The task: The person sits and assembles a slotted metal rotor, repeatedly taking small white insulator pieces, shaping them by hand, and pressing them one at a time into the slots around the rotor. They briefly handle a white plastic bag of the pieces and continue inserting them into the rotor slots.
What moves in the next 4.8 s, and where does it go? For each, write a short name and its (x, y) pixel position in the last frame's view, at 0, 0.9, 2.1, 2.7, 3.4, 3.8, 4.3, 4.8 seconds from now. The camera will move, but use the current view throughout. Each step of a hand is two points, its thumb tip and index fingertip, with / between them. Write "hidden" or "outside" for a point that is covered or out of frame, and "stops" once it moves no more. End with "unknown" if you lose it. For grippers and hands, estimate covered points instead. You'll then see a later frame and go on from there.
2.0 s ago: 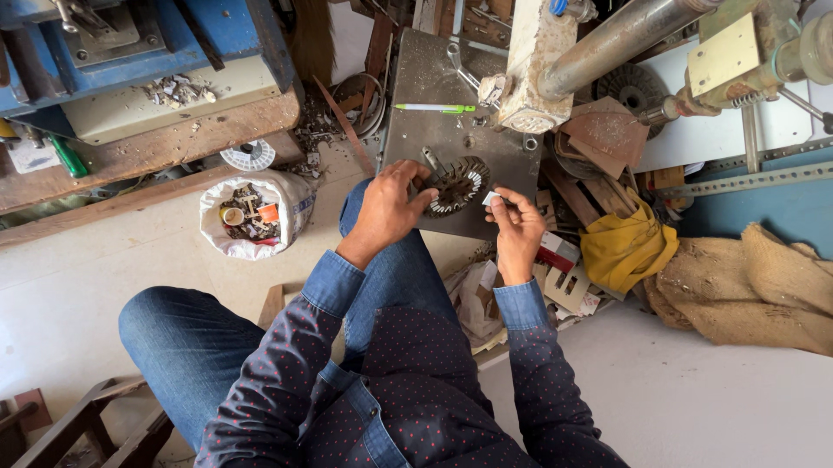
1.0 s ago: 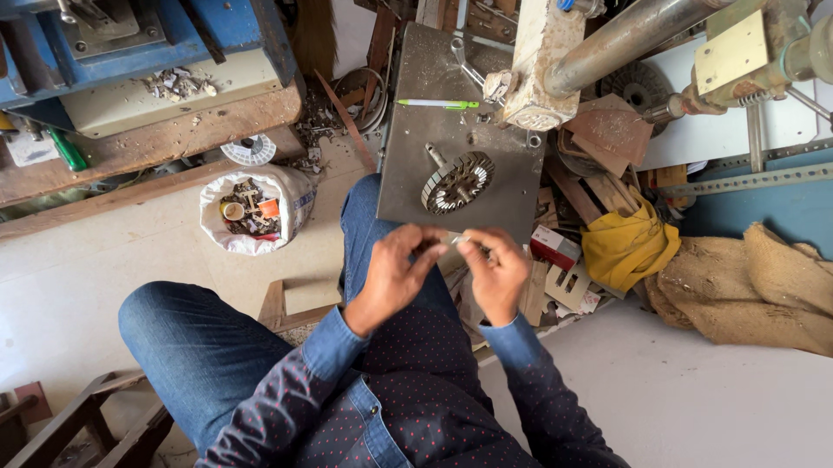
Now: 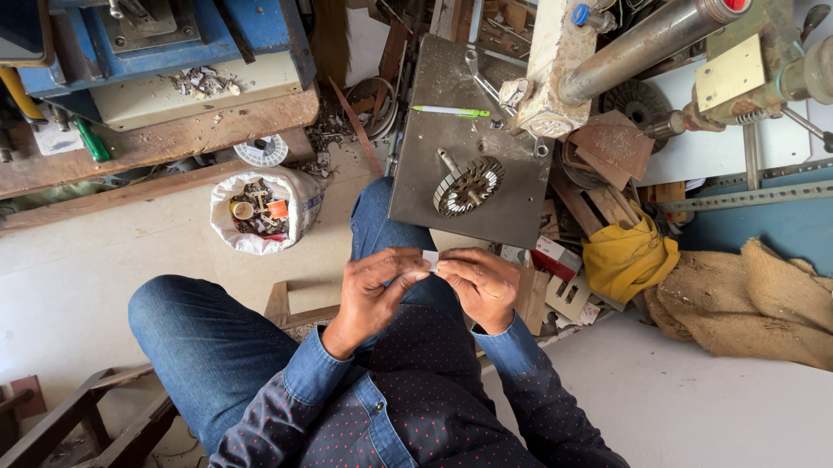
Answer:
small white insulator piece: (431, 260) (423, 274) (426, 278) (427, 269) (487, 181) (480, 181) (479, 183) (480, 188)
left hand: (423, 272)/(425, 267) (414, 280)/(416, 282) (418, 286)/(418, 282) (416, 277)/(421, 269) (455, 185)/(455, 164) (446, 190)/(445, 168) (448, 198)/(448, 176) (448, 204)/(449, 180)
right hand: (438, 268)/(443, 260) (427, 281)/(433, 275) (428, 283)/(430, 277) (432, 279)/(429, 260) (485, 182)/(490, 175) (480, 178)/(486, 174) (479, 181)/(486, 181) (479, 185)/(484, 185)

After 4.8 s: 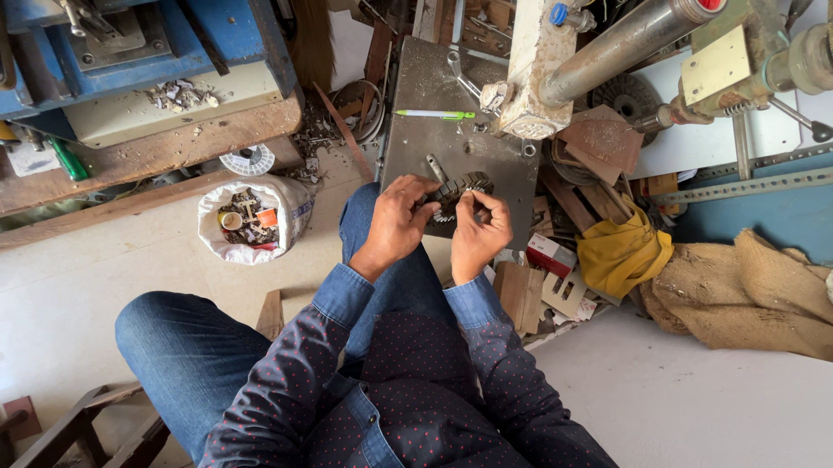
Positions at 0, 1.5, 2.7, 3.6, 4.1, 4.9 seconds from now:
slotted metal rotor with shaft: (458, 196) (451, 202) (453, 215) (449, 241) (453, 224) (459, 197)
left hand: (437, 208)/(437, 184) (424, 211)/(429, 191) (450, 224)/(437, 205) (429, 263)/(434, 241) (445, 234)/(435, 217) (458, 203)/(438, 168)
right hand: (467, 187)/(472, 188) (461, 207)/(479, 179) (461, 222)/(478, 206) (458, 262)/(470, 251) (460, 232)/(476, 215) (481, 191)/(487, 164)

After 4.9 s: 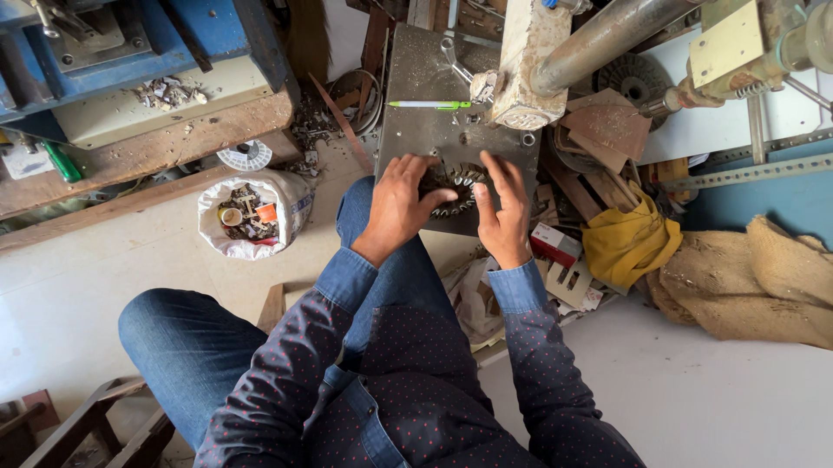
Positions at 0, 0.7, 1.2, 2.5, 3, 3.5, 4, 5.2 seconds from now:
plastic bag of white insulators: hidden outside outside (329, 224) (414, 181) (398, 184) (384, 187) (378, 196)
left hand: (455, 195)/(434, 160) (346, 315)/(338, 291) outside (305, 191)/(312, 168) (418, 155)/(412, 139) (401, 135)/(381, 107) (377, 148)/(386, 137) (358, 150)/(372, 137)
right hand: (478, 183)/(484, 154) (483, 186)/(499, 154) (500, 195)/(517, 173) (476, 173)/(494, 144) (462, 190)/(459, 167) (444, 187)/(432, 170) (424, 189)/(430, 174) (420, 190)/(432, 189)

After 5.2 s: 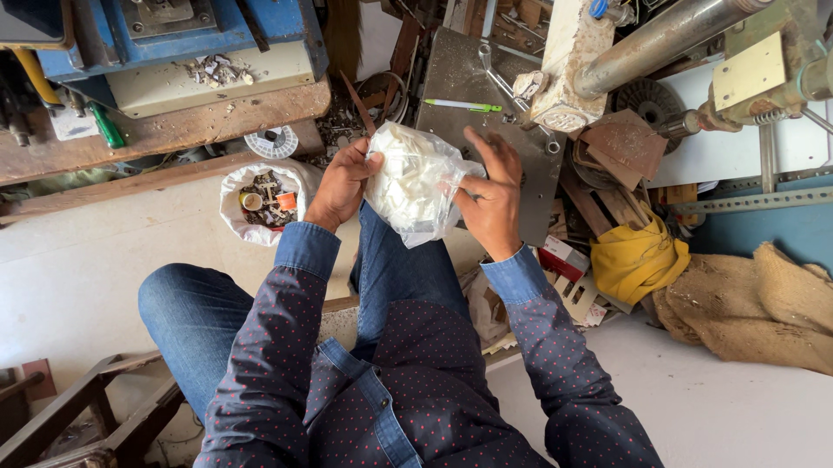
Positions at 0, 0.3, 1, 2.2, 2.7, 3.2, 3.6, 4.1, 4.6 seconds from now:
plastic bag of white insulators: (416, 182) (416, 182) (419, 181) (92, 412) (84, 430) (71, 459) stops
small white insulator piece: hidden hidden (537, 163) (538, 173) (530, 162) (531, 162) (541, 178) (440, 280) (428, 273)
left hand: (393, 142)/(407, 131) (394, 142)/(406, 134) (387, 138)/(399, 127) (60, 361)/(44, 334) unknown
right hand: (445, 187)/(458, 186) (454, 187)/(461, 185) (549, 158)/(543, 155) (553, 162)/(544, 162) (542, 169)/(541, 167) (525, 159)/(536, 147) (543, 176)/(546, 170) (447, 270)/(451, 263) (437, 279)/(439, 266)

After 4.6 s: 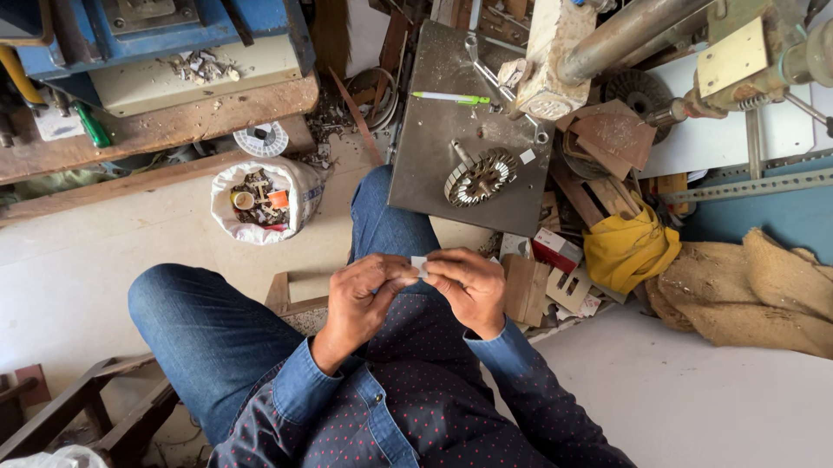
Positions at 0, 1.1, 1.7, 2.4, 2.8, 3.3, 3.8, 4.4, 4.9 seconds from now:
small white insulator piece: (419, 265) (418, 274) (420, 280) (419, 279) (423, 275) (444, 251) (490, 196) (485, 178) (483, 178)
left hand: (410, 279)/(411, 272) (409, 282)/(409, 281) (413, 286)/(412, 281) (414, 282)/(412, 279) (417, 277)/(415, 275) (438, 254)/(437, 248) (454, 191)/(447, 169) (453, 187)/(454, 166) (453, 192)/(454, 171)
right hand: (428, 271)/(430, 258) (421, 285)/(429, 274) (422, 289)/(428, 277) (426, 285)/(429, 276) (429, 281)/(430, 268) (447, 260)/(447, 242) (487, 202)/(491, 190) (483, 177)/(490, 173) (480, 178)/(489, 180)

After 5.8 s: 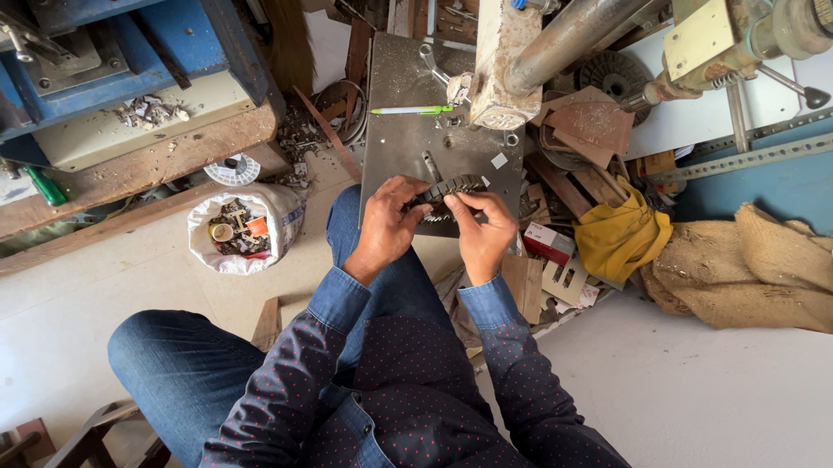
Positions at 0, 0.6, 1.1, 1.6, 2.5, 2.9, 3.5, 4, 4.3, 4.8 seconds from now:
slotted metal rotor with shaft: (450, 198) (449, 198) (449, 201) (449, 200) (449, 219) (447, 243) (449, 229) (440, 194) (445, 193) (449, 191)
left hand: (427, 209)/(427, 186) (423, 208)/(425, 185) (425, 210)/(429, 187) (445, 210)/(432, 186) (444, 228)/(433, 209) (427, 267)/(429, 246) (436, 242)/(430, 221) (434, 198)/(418, 181) stops
right hand: (448, 197)/(460, 195) (454, 203)/(470, 171) (457, 205)/(471, 179) (457, 207)/(471, 183) (458, 226)/(472, 209) (460, 264)/(467, 252) (456, 238)/(469, 218) (492, 179)/(498, 167) (480, 190)/(487, 173) (495, 192)/(499, 188)

